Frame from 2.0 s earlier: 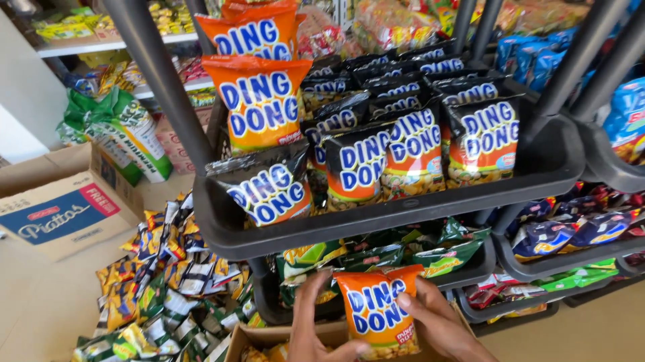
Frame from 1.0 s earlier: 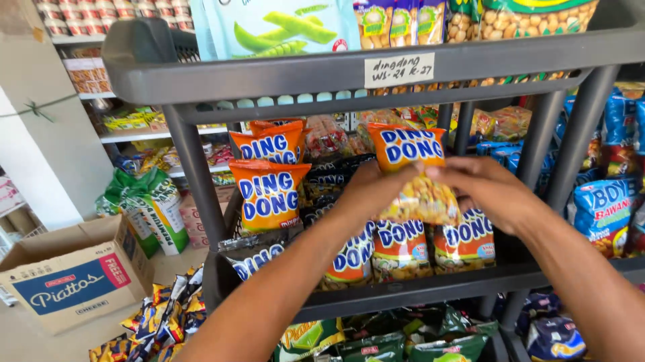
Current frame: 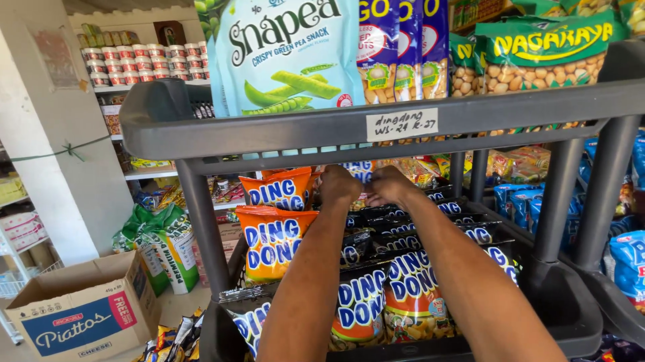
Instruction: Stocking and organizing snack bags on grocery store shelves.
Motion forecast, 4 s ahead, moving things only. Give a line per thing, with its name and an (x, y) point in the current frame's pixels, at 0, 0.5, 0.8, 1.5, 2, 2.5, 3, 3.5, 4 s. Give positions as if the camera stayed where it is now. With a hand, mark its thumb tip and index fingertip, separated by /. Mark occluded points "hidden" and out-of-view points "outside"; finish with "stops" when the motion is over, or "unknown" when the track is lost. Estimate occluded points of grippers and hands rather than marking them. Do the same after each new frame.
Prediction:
orange Ding Dong snack bag: (357, 179) (342, 181) (342, 179) (335, 193) stops
left hand: (355, 185)/(337, 174) (345, 196)/(335, 194) (347, 196)/(335, 194) (383, 188)/(383, 181) outside outside outside outside outside
right hand: (362, 187)/(364, 188) (351, 194)/(361, 188) (348, 193)/(357, 189) (399, 208)/(394, 200) outside outside outside outside outside

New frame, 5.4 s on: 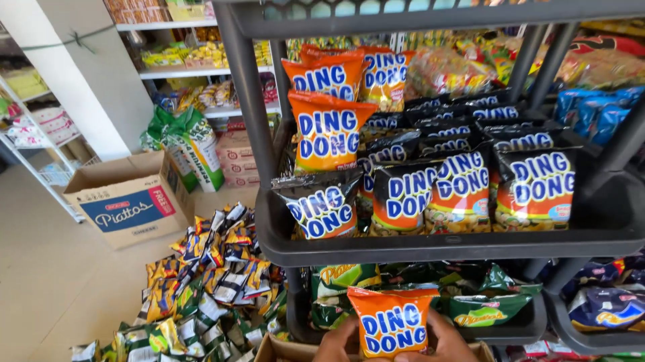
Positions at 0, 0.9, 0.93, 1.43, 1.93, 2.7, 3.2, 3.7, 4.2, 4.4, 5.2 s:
orange Ding Dong snack bag: (393, 324) (487, 70) (483, 68) (402, 55) (392, 45) (393, 82) stops
left hand: (381, 357)/(371, 311) (474, 85)/(465, 84) (466, 80)/(456, 78) (409, 77)/(397, 72) (409, 83)/(382, 77) (457, 93)/(430, 51) unknown
right hand: (403, 355)/(399, 303) (505, 62)/(496, 76) (499, 58)/(492, 69) (415, 57)/(417, 58) (411, 76)/(412, 66) (429, 93)/(427, 77) (415, 315)/(411, 306) (372, 361)/(375, 349) outside outside outside

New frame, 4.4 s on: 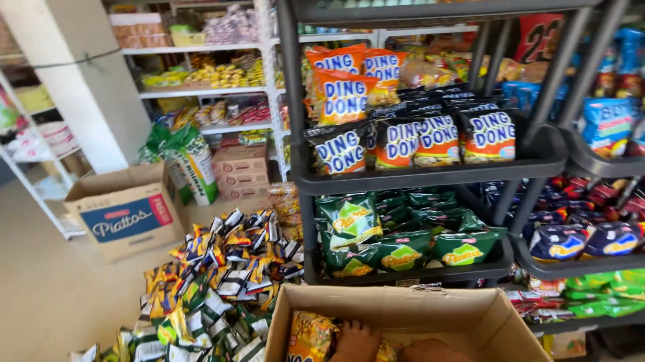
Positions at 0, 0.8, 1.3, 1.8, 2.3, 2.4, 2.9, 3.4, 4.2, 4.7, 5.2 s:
orange Ding Dong snack bag: hidden (392, 331) (419, 274) (397, 285) (416, 299) (419, 300) (421, 263) (381, 341) (412, 275) (408, 226) (451, 159)
left hand: (377, 344)/(379, 329) (396, 277)/(381, 290) (392, 297)/(374, 293) (391, 289)/(398, 277) (422, 329)/(421, 306) (424, 333)/(423, 315) (394, 291)/(394, 279) (397, 312)/(375, 318) (406, 304)/(397, 280) (398, 254)/(395, 240) (430, 196)/(425, 178)
right hand: outside (404, 344)/(389, 312) (423, 291)/(424, 276) (430, 273)/(420, 263) (442, 256)/(437, 259) (443, 254)/(440, 258) (469, 245)/(454, 241) (420, 295)/(410, 293) (436, 256)/(422, 259) (422, 263)/(415, 248) (463, 198)/(458, 185)

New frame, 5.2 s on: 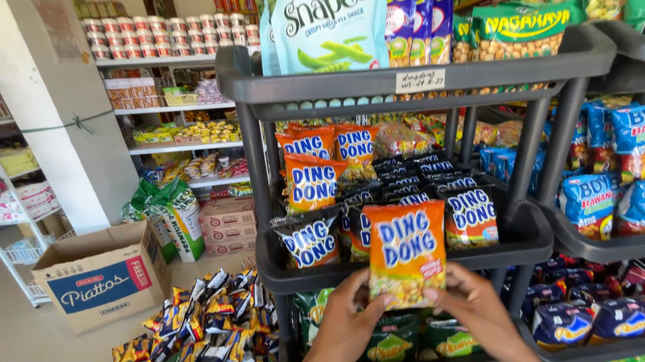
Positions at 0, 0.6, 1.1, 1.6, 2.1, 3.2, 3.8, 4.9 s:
orange Ding Dong snack bag: (406, 254) (384, 142) (355, 141) (351, 147) (353, 145) (359, 164) stops
left hand: (389, 296)/(383, 270) (377, 162)/(374, 157) (366, 151)/(347, 156) (369, 159)/(355, 166) (368, 164)/(332, 152) (393, 289)/(384, 258) outside outside
right hand: (427, 291)/(422, 274) (400, 148)/(404, 150) (371, 166)/(370, 164) (376, 174)/(371, 173) (376, 176)/(373, 174) (410, 306)/(398, 301) outside outside

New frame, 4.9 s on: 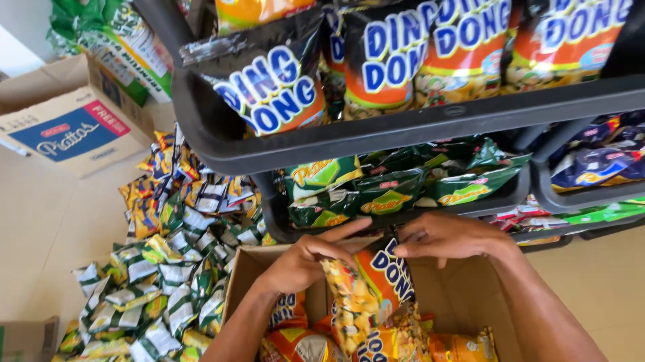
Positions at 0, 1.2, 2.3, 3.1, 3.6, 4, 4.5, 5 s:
black and orange Ding Dong snack bag: (371, 287) (380, 216) outside (516, 15) (508, 13) (505, 31) (527, 11) (499, 21)
left hand: (332, 280)/(358, 273) (365, 245)/(360, 216) (606, 44)/(543, 23) outside outside outside (522, 2)/outside (481, 81)/(461, 65)
right hand: (398, 254)/(389, 247) (427, 195)/(415, 182) (635, 18)/outside (538, 44)/(556, 6) (527, 54)/outside (520, 76)/(542, 26) (558, 7)/outside (532, 31)/outside

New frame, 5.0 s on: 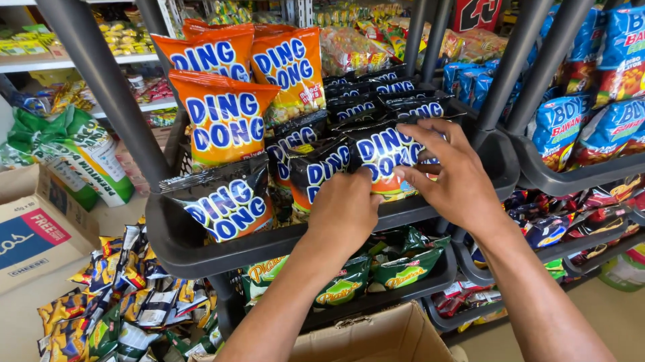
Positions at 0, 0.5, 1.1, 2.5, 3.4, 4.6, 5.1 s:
black and orange Ding Dong snack bag: (386, 161) (388, 163) (389, 166) (395, 176) stops
orange Ding Dong snack bag: hidden hidden hidden outside (293, 332) (335, 321) (373, 113)
left hand: (379, 200)/(365, 189) (380, 195)/(370, 201) (376, 195)/(363, 201) outside (289, 333)/(286, 304) (341, 355)/(330, 297) (353, 121)/(343, 110)
right hand: (400, 172)/(401, 130) (405, 176)/(407, 132) (417, 189)/(414, 189) (321, 354)/(317, 348) (328, 356)/(320, 303) (383, 319)/(381, 272) (396, 99)/(388, 100)

